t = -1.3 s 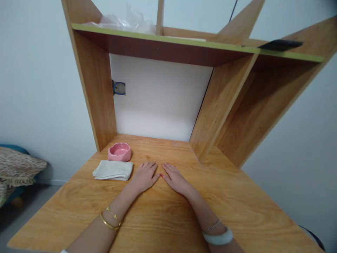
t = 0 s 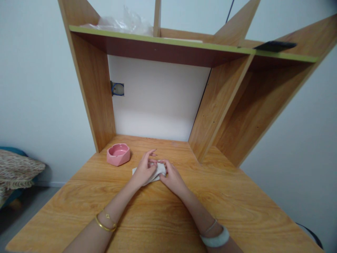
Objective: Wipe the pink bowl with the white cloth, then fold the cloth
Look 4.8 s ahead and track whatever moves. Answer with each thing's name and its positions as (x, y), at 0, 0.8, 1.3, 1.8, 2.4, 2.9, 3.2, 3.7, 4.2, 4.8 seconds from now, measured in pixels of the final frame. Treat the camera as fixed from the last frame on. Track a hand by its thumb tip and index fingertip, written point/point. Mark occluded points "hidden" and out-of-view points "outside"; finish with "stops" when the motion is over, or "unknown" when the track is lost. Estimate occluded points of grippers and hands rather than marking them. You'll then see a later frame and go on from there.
pink faceted bowl: (118, 155) (137, 155) (147, 156) (151, 162) (153, 162) (154, 161) (158, 164) (160, 163) (162, 158) (160, 160)
white cloth: (153, 172) (170, 171) (173, 167) (169, 167) (166, 168) (166, 170) (167, 173) (166, 173) (169, 171) (170, 172)
right hand: (161, 175)/(159, 163) (177, 174)/(173, 166) (183, 163)/(178, 158) (176, 164)/(174, 157) (173, 166)/(168, 156) (162, 168)/(170, 156) (165, 168)/(173, 154) (169, 166)/(174, 153) (171, 163)/(180, 152) (172, 161)/(181, 148)

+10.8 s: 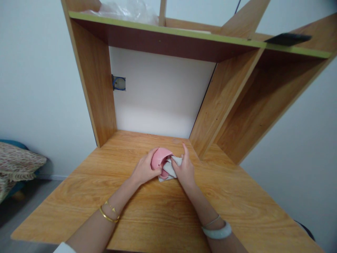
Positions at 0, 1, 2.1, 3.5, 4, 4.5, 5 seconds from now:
white cloth: (170, 169) (170, 169) (170, 169) (170, 171) (171, 173) (168, 173) (169, 176)
right hand: (173, 158)/(184, 144) (172, 159)/(182, 147) (172, 160)/(180, 149) (173, 159)/(182, 146) (174, 160)/(178, 148) stops

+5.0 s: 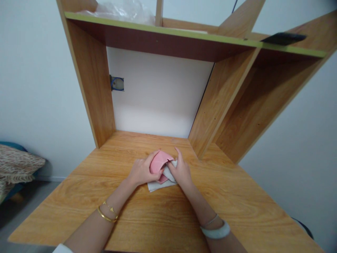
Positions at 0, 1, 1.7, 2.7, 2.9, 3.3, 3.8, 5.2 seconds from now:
pink faceted bowl: (160, 162) (159, 161) (166, 153) (165, 154) (164, 154) (153, 157) (155, 148) (190, 157)
white cloth: (167, 176) (166, 175) (166, 177) (165, 180) (163, 182) (161, 184) (162, 185) (161, 188)
left hand: (161, 171)/(158, 150) (158, 170)/(158, 151) (166, 170)/(156, 146) (164, 167)/(156, 147) (164, 168)/(157, 148) (149, 154)/(148, 156) (149, 150)/(147, 153) (160, 171)/(162, 159)
right hand: (169, 161)/(175, 147) (169, 160)/(177, 147) (173, 158)/(175, 149) (174, 158)/(177, 149) (172, 158)/(174, 150) (165, 161)/(173, 149) (172, 155)/(171, 149) (198, 156)/(198, 153)

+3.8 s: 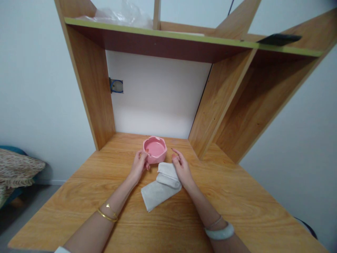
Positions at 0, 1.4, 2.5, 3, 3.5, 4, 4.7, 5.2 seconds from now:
pink faceted bowl: (155, 150) (190, 158) stops
white cloth: (163, 186) (162, 190) (162, 188) (139, 166) (143, 163) (148, 169) (142, 168) (144, 168)
left hand: (149, 152)/(148, 155) (160, 173)/(162, 160) (152, 188)/(153, 186) (129, 157)/(124, 155) (148, 159)/(148, 158) (145, 164)/(154, 161) (118, 155)/(115, 155) (117, 159)/(117, 157)
right hand: (173, 156)/(172, 150) (199, 156)/(199, 154) (174, 162)/(172, 161) (169, 166)/(168, 161) (167, 166)/(165, 163) (173, 158)/(172, 163) (169, 165)/(168, 160) (171, 161)/(171, 159)

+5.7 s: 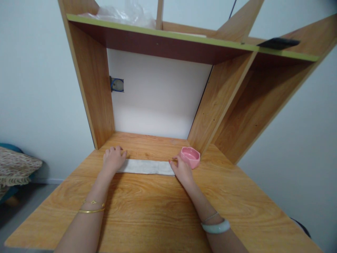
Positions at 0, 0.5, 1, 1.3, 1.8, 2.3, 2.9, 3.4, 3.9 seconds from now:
white cloth: (146, 167) (147, 168) (155, 166) (157, 166) (149, 165) (144, 165) (139, 165) (140, 166) hidden
left hand: (126, 152)/(122, 152) (149, 167)/(148, 165) (151, 168)/(152, 165) (153, 169)/(155, 165) (133, 151)/(136, 150) (120, 147)/(124, 145) (127, 152)/(127, 155) (124, 159)/(126, 157) (137, 161)/(137, 159)
right hand: (172, 162)/(172, 160) (171, 166)/(174, 168) (181, 160)/(183, 161) (181, 157)/(184, 159) (156, 150)/(155, 148) (127, 161)/(125, 156) (159, 158)/(160, 162) (154, 168)/(158, 174) unknown

